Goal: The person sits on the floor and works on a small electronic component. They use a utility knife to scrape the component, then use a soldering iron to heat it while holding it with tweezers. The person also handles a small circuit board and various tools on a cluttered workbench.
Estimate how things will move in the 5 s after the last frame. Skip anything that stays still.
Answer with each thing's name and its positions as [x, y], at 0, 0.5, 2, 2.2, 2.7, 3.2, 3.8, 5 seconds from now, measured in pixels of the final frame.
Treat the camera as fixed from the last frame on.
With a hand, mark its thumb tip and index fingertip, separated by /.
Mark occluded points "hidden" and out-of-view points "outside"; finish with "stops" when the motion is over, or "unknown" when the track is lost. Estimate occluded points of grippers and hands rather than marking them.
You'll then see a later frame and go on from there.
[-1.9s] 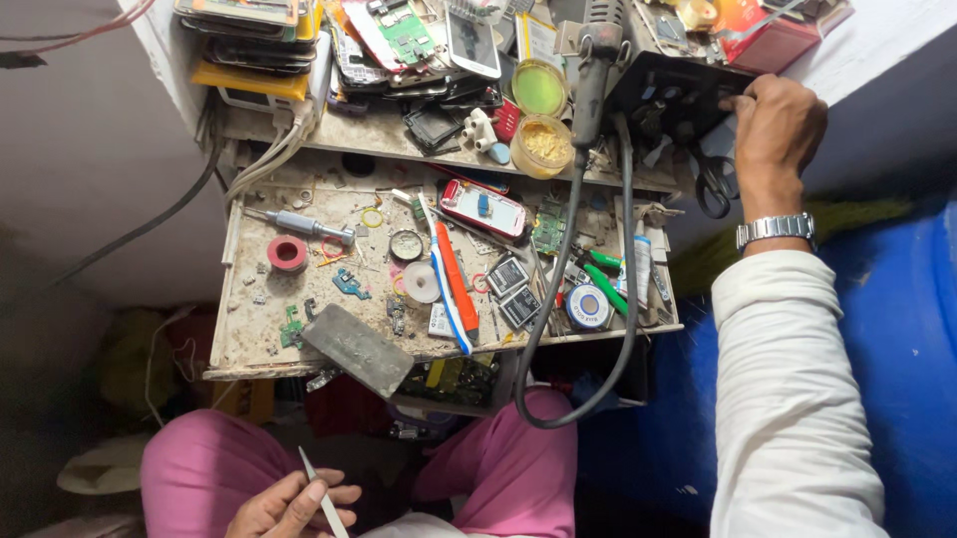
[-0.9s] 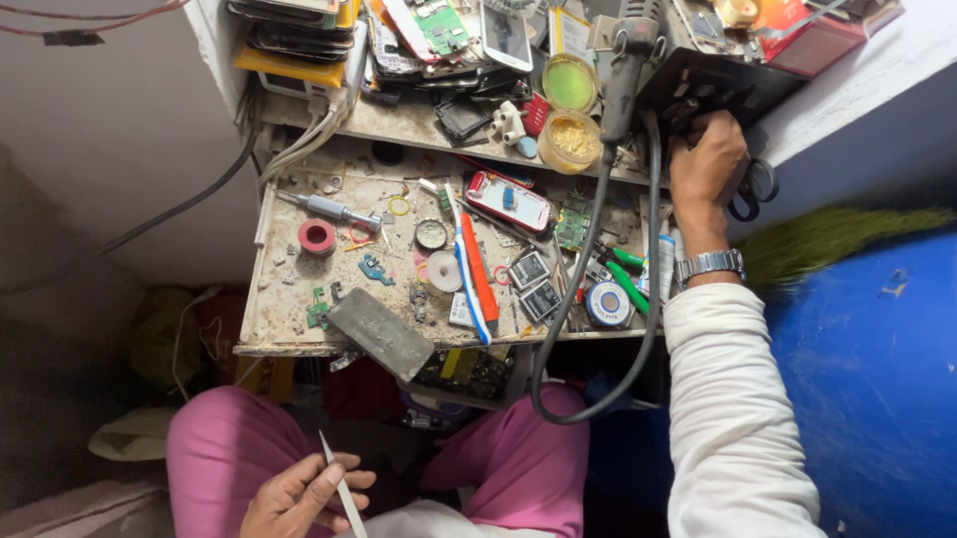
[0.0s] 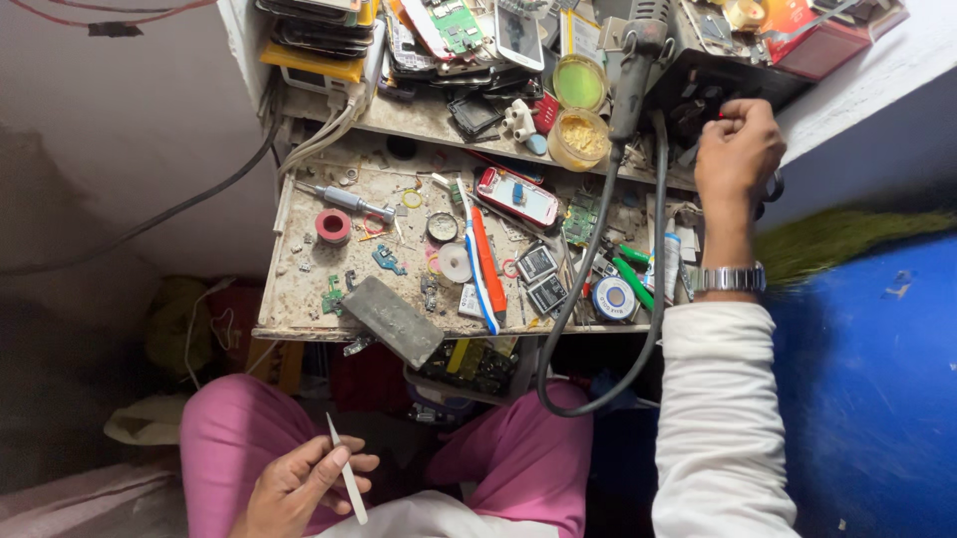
metal tweezers: [347, 469] [340, 474] hidden hidden [408, 433] [376, 400] [378, 443] [402, 404]
grey hot air soldering gun: [637, 67] [637, 67] [471, 317] [491, 351] [658, 308] [604, 265] [515, 233] [468, 228]
left hand: [336, 454]/[357, 447] [329, 460]/[348, 452] [485, 391]/[498, 373] [489, 435]/[507, 418] [421, 443]/[445, 425] [377, 401]/[399, 425] [379, 406]/[401, 413] [396, 382]/[412, 397]
right hand: [710, 127]/[723, 116] [693, 132]/[706, 124] [477, 498]/[500, 485] [478, 481]/[504, 441] [668, 415]/[669, 349] [589, 304]/[604, 266] [451, 237]/[479, 240] [380, 219]/[413, 231]

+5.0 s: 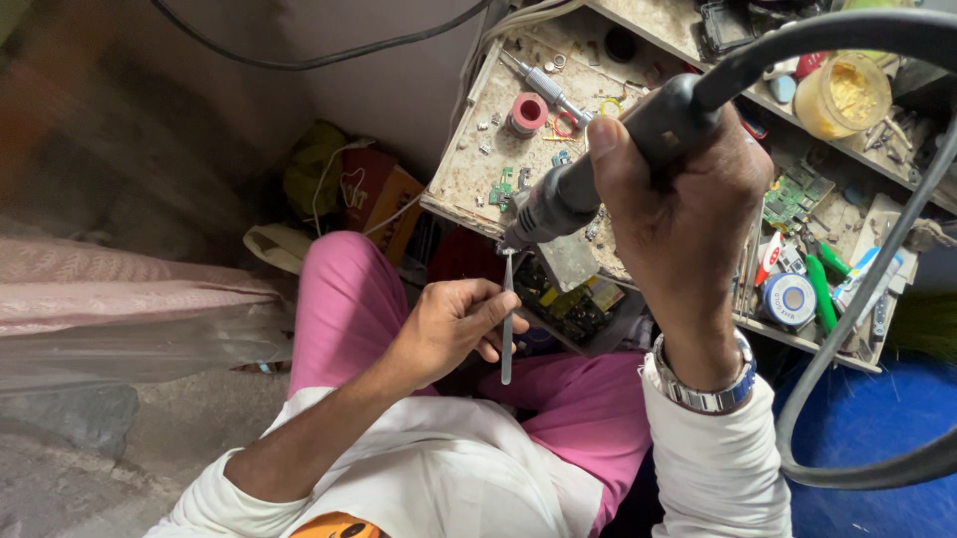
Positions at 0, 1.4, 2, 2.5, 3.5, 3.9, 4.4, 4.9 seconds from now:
right hand: [608, 118]/[636, 144] [601, 122]/[636, 155] [606, 116]/[641, 157] [612, 117]/[647, 159] [614, 130]/[655, 172] [609, 123]/[648, 162] [590, 123]/[631, 159] [587, 133]/[628, 164]

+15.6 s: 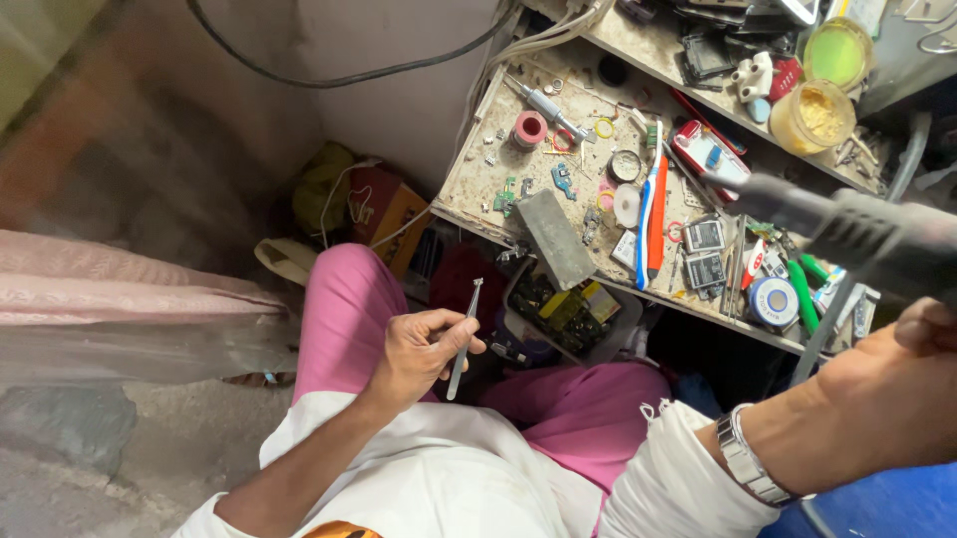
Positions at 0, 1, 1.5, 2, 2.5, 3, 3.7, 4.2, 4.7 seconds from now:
metal tweezers: [464, 341] [444, 345] [431, 345] [415, 343] [416, 344] [403, 337] [415, 337] [426, 319] [437, 219]
grey hot air soldering gun: [875, 236] [954, 154] outside outside outside [936, 65] stops
tiny silver connector component: [478, 281] [455, 287] [443, 286] [427, 283] [428, 286] [414, 279] [425, 277] [440, 257] [471, 188]
left hand: [471, 325]/[477, 331] [448, 330]/[455, 334] [438, 330]/[445, 336] [419, 327]/[428, 329] [421, 330]/[429, 333] [405, 325]/[414, 323] [420, 323]/[427, 322] [434, 304]/[442, 309] [444, 218]/[437, 238]
right hand: outside outside outside outside [945, 85]/[888, 56] outside [954, 173]/outside [893, 302]/[940, 273] [659, 409]/[665, 385]

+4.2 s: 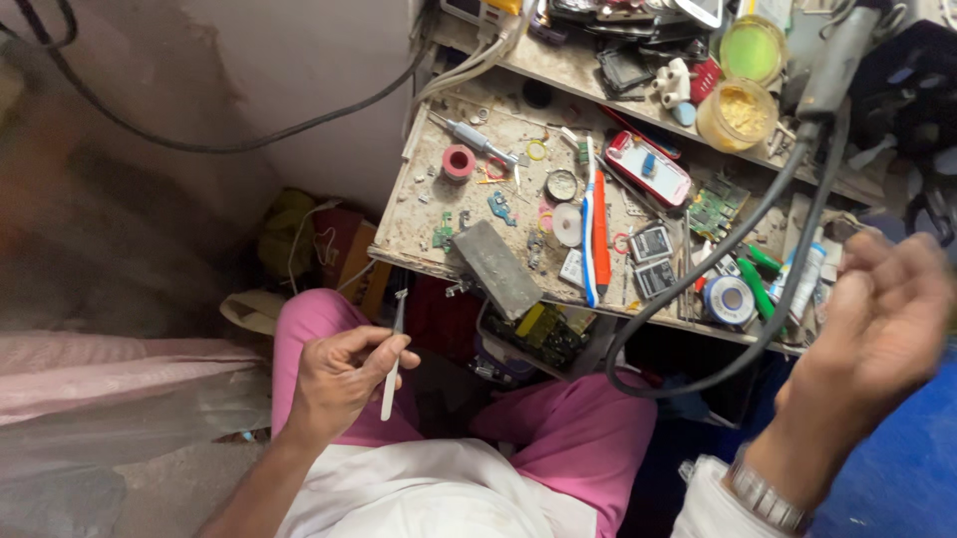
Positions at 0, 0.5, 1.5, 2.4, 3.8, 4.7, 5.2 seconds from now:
metal tweezers: [393, 359] [388, 259] [391, 246] [369, 227] [475, 295] [416, 377] [378, 388]
grey rectangular metal block: [496, 271] [496, 271] [496, 271] [496, 271] [537, 270] [640, 273] [631, 256]
tiny silver connector component: [401, 294] [419, 223] [419, 233] hidden hidden hidden hidden
left hand: [400, 343]/[409, 346] [394, 257]/[391, 278] [391, 241]/[370, 270] [368, 230]/[360, 242] [464, 288]/[454, 283] [416, 384]/[427, 349] [372, 397]/[386, 361]
right hand: [844, 287]/[884, 254] [645, 417]/[649, 391] [624, 428]/[627, 401] [614, 430]/[617, 404] [559, 316]/[585, 296] [622, 314]/[658, 320] [541, 281]/[551, 270]

